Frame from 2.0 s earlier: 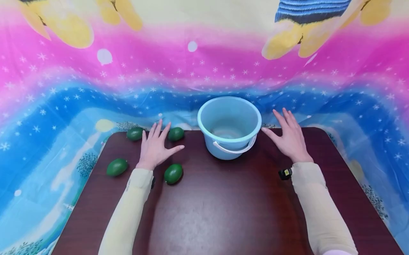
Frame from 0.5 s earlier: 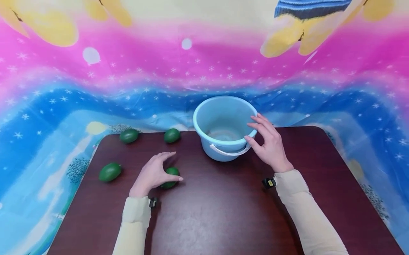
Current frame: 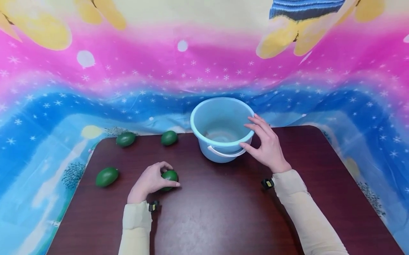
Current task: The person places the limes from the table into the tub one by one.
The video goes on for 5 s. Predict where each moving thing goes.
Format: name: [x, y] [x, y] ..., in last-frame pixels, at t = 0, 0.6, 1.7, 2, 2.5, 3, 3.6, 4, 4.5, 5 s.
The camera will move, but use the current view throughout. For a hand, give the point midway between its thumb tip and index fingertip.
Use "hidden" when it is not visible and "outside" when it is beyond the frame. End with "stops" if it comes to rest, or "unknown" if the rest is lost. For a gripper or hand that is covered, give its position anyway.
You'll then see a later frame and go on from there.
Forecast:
light blue plastic bucket: [222, 130] [223, 130] [219, 137] [216, 143] [216, 148] [215, 151] [216, 153] [216, 152] [215, 153] [211, 158]
green lime: [169, 180] [168, 175] [166, 157] [164, 156] [163, 149] [166, 148] [166, 147] [159, 145] [168, 145] [168, 146]
left hand: [178, 178] [177, 172] [171, 156] [169, 155] [168, 147] [169, 145] [168, 145] [161, 143] [169, 145] [169, 147]
right hand: [245, 134] [245, 137] [244, 148] [242, 152] [244, 158] [246, 153] [244, 145] [243, 146] [241, 150] [236, 156]

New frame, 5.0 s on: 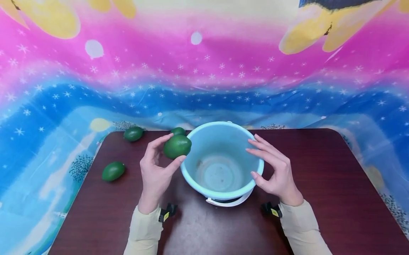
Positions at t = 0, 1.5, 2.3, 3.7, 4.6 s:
green lime: [177, 147] [199, 158] [205, 162] [211, 171] [206, 164]
left hand: [179, 147] [202, 159] [207, 164] [217, 174] [215, 172]
right hand: [250, 162] [243, 173] stops

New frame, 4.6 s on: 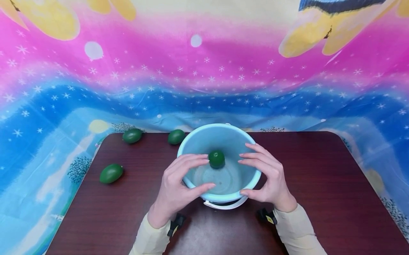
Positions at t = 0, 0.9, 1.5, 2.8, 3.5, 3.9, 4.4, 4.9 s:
left hand: [214, 175] [203, 166] [190, 159] [158, 148] [121, 144] [108, 145] [107, 148] [113, 155]

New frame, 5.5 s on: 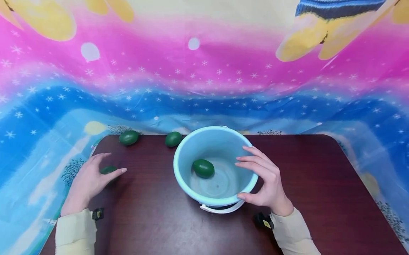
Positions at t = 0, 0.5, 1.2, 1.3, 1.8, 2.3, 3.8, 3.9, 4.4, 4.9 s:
green lime: [109, 173] [107, 175] [108, 175] [109, 176] [109, 176] [109, 172] [125, 159] [126, 159] [133, 157] [138, 156]
left hand: [118, 161] [115, 172] [114, 173] [115, 173] [115, 173] [116, 168] [129, 154] [131, 155] [137, 154] [143, 154]

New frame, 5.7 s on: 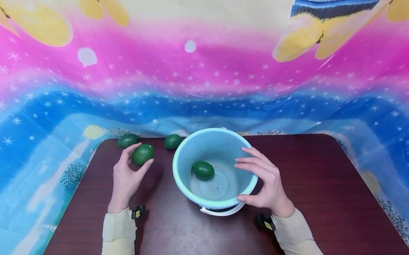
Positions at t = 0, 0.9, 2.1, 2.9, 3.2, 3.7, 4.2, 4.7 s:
green lime: [143, 155] [153, 155] [162, 154] [170, 156] [172, 158] [177, 161] [181, 163] [184, 167]
left hand: [147, 152] [156, 154] [165, 155] [172, 160] [174, 162] [179, 166] [184, 168] [187, 170]

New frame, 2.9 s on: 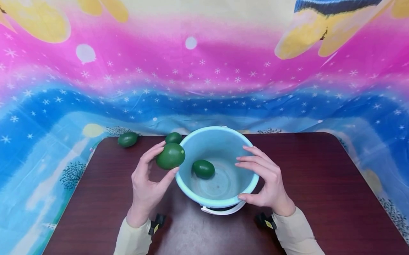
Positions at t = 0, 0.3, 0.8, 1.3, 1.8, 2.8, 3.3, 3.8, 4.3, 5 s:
green lime: [170, 156] [173, 158] [178, 161] [181, 163] [185, 167] [192, 169] [192, 170] [193, 170] [214, 183] [214, 183]
left hand: [172, 159] [175, 162] [180, 165] [184, 167] [188, 169] [195, 172] stops

